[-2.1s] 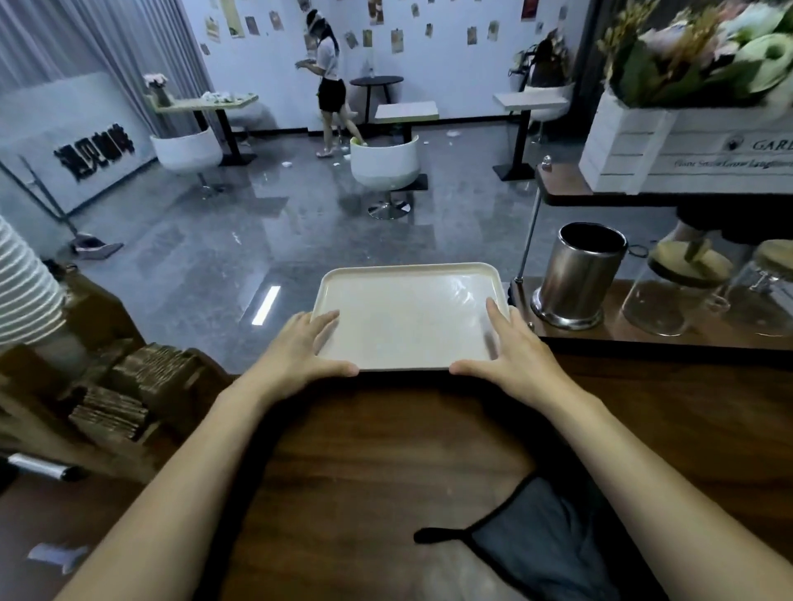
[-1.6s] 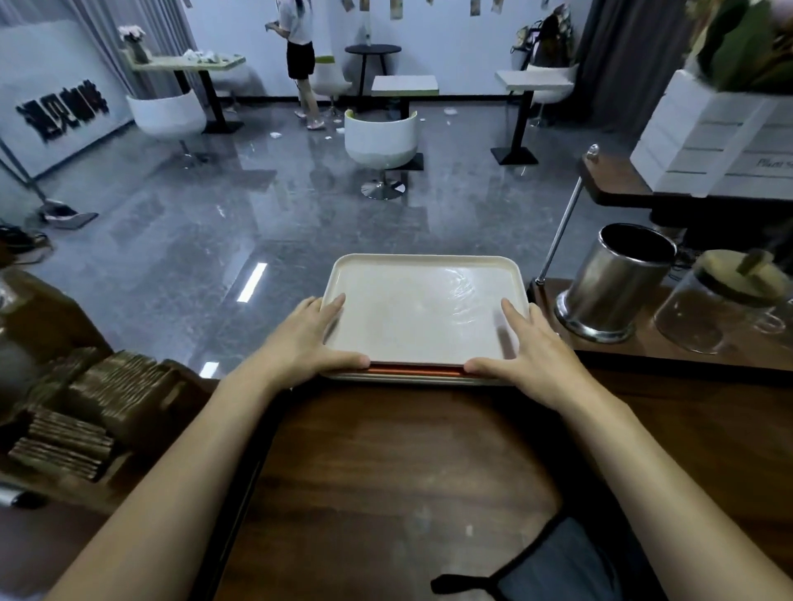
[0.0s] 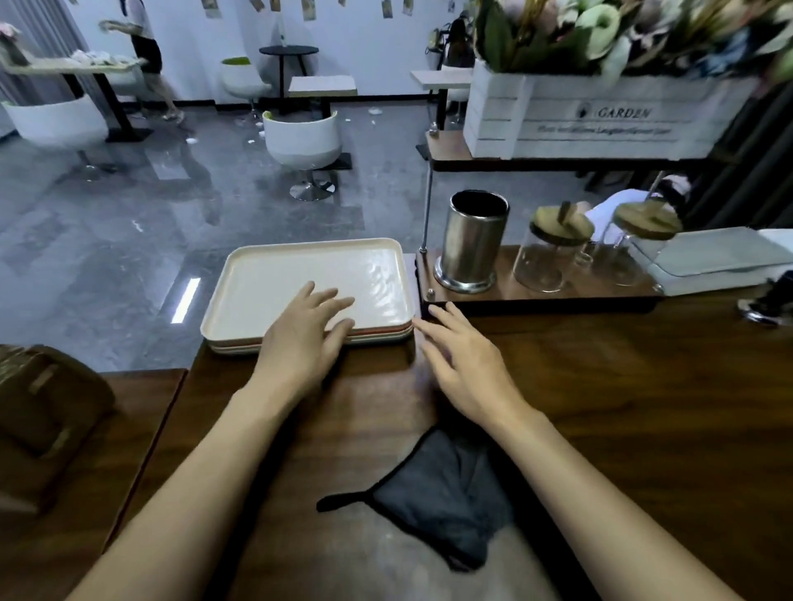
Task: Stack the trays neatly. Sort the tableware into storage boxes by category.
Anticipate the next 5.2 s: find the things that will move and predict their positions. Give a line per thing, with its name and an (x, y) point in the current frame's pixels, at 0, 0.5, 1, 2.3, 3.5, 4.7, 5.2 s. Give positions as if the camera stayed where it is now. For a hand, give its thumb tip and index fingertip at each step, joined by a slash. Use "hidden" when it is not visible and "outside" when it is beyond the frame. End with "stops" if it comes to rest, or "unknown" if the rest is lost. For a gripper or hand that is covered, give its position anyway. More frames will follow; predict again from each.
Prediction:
white storage box with clear hinged lid: (712, 260) (712, 260) (712, 260) (712, 260) (721, 258) outside outside
left hand: (348, 318)/(349, 295) (534, 468)/(498, 421) (636, 422)/(600, 385) (729, 270)/(694, 238) (690, 280)/(686, 252) (764, 411)/(767, 371) outside
right hand: (424, 341)/(414, 317) (649, 460)/(620, 420) outside (788, 255)/(777, 226) (783, 271)/(766, 240) outside outside

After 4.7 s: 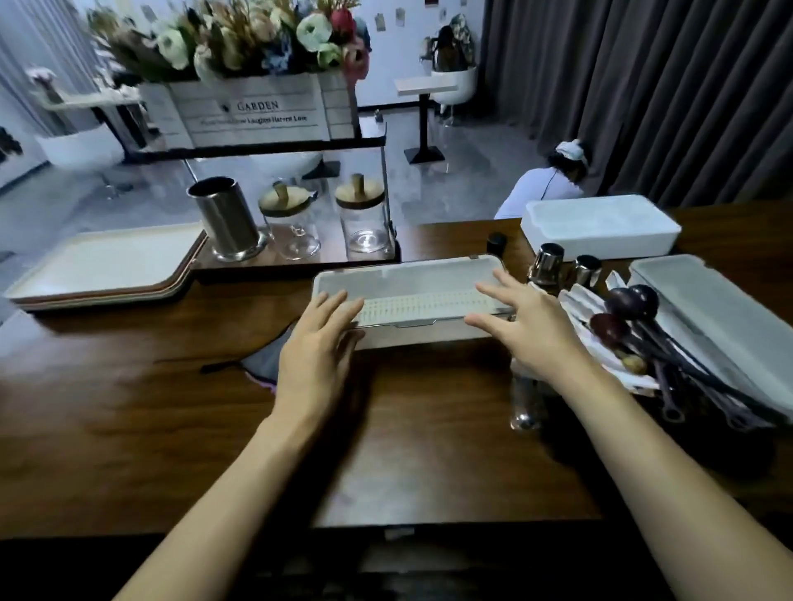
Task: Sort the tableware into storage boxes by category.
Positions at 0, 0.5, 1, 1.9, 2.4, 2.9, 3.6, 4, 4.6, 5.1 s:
white storage box with clear hinged lid: (415, 301) (380, 399) (379, 406) (375, 419) (378, 415) (387, 419) (410, 428) stops
white plastic tongs: hidden hidden hidden hidden hidden (584, 336) (584, 336) (567, 320) (529, 331) (537, 336)
left hand: (354, 336)/(354, 303) (341, 414)/(342, 381) (335, 403)/(313, 348) (326, 407)/(262, 338) (319, 413)/(285, 350) (320, 411)/(290, 363) (317, 405)/(290, 361) stops
right hand: (466, 317)/(478, 281) (462, 407)/(475, 362) (463, 398)/(467, 359) (490, 337)/(493, 328) (491, 322)/(487, 281) (496, 360)/(495, 324) (587, 389)/(583, 359) (568, 332)/(573, 326) (526, 344)/(524, 333) (538, 350)/(537, 325)

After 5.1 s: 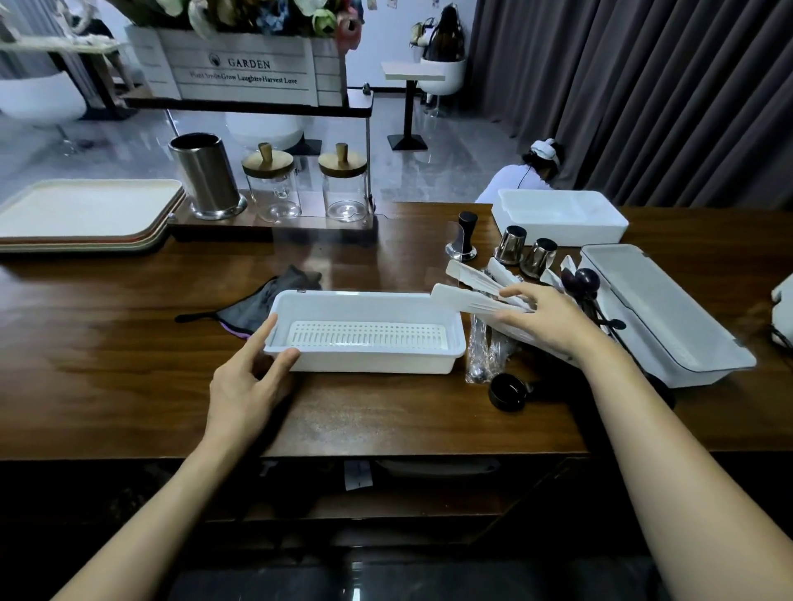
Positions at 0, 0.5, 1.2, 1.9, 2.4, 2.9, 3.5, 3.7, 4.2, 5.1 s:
white plastic tongs: (493, 301) (498, 272) (532, 221) (506, 246) (510, 223) (496, 203) (490, 140) (431, 211) (363, 313) (332, 321)
left hand: (291, 351)/(273, 312) (292, 351)/(274, 313) (293, 351)/(274, 313) (290, 351)/(272, 311) (315, 354)/(299, 319) (313, 356)/(297, 322) (313, 355)/(296, 317) (314, 353)/(284, 310) (303, 348)/(285, 311) (275, 358)/(262, 324)
right hand: (493, 313)/(495, 294) (499, 300)/(504, 304) (522, 239)/(527, 245) (502, 268)/(516, 272) (513, 252)/(523, 217) (504, 228)/(515, 166) (510, 175)/(524, 113) (457, 234)/(449, 204) (380, 320)/(371, 302) (358, 336)/(356, 306)

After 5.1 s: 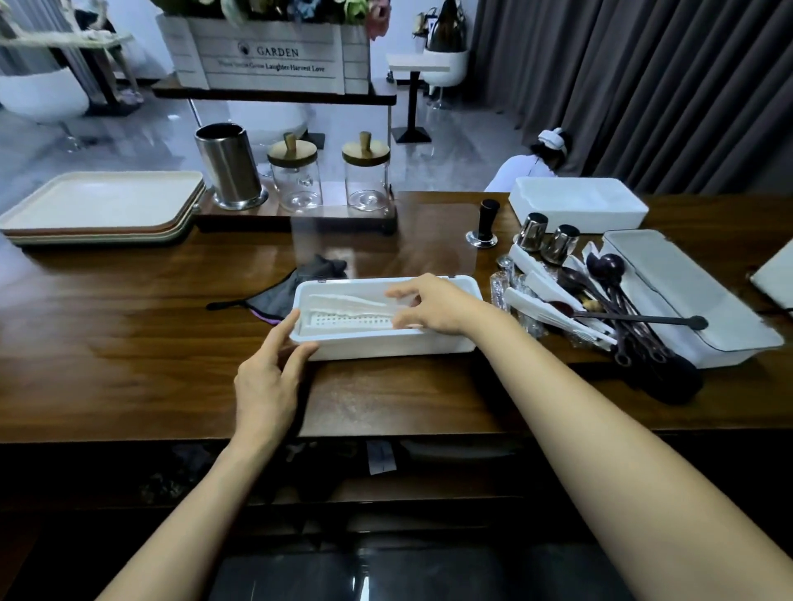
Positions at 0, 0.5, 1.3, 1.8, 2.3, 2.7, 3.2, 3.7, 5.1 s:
white plastic tongs: (543, 278) (543, 278) (543, 278) (543, 278) (543, 278) (543, 278) (543, 278) (543, 278) (547, 231)
white plastic tongs: (558, 318) (554, 314) (571, 248) (542, 292) (538, 293) (542, 301) (542, 301) (538, 295) (541, 249)
long black spoon: (634, 318) (634, 318) (634, 318) (634, 318) (634, 318) (655, 283) (672, 304) hidden hidden
right hand: (390, 320)/(385, 292) (583, 330)/(582, 318) (573, 251)/(568, 251) (597, 285)/(586, 281) (584, 316)/(587, 291) (578, 301)/(590, 286) (613, 292)/(601, 290) (562, 328)/(579, 310) (578, 273)/(583, 272)

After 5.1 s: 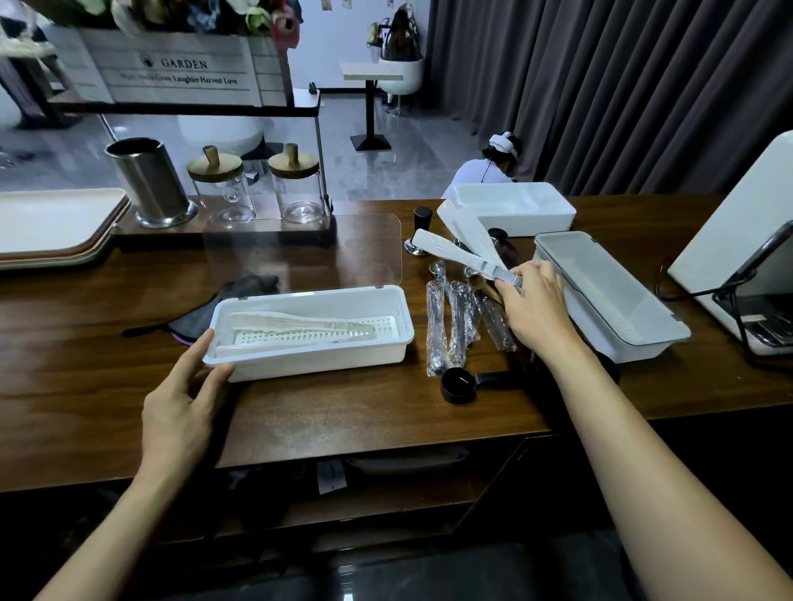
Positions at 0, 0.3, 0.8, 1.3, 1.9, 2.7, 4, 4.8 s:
white plastic tongs: (475, 238) (467, 250) (439, 292) (444, 288) (447, 256) (260, 279) (296, 331) (323, 318)
white plastic tongs: (466, 257) (457, 267) (430, 306) (430, 318) (436, 305) stops
right hand: (500, 278)/(507, 277) (485, 289)/(495, 298) (449, 337)/(465, 324) (426, 321)/(466, 269) (452, 285)/(474, 248) (284, 304)/(268, 287) (318, 338)/(308, 323) (425, 288)/(414, 286)

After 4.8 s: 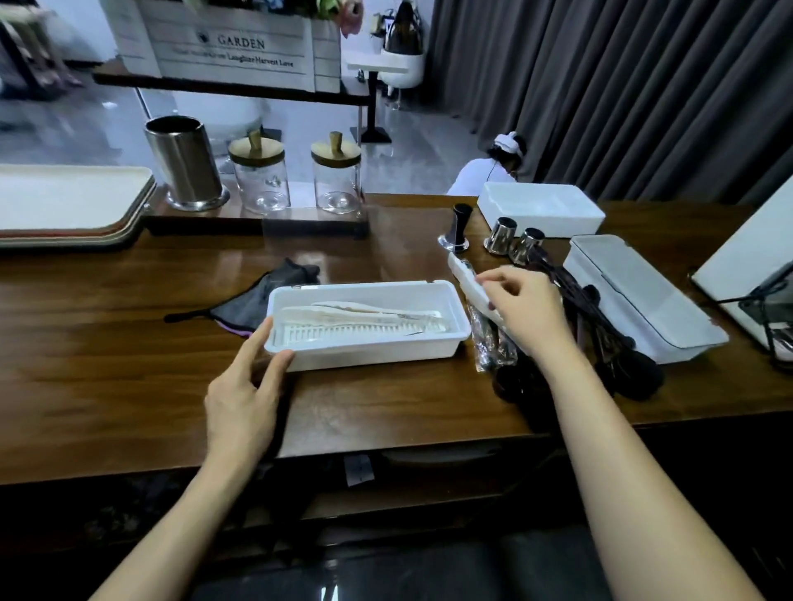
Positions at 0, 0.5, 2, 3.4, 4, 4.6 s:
white plastic tongs: (477, 292) (482, 294) (478, 304) (423, 266) (321, 280) (334, 313)
right hand: (486, 285)/(473, 282) (505, 324)/(518, 333) (504, 320)/(540, 300) (438, 285)/(446, 286) (348, 296)/(340, 291) (357, 327)/(356, 318)

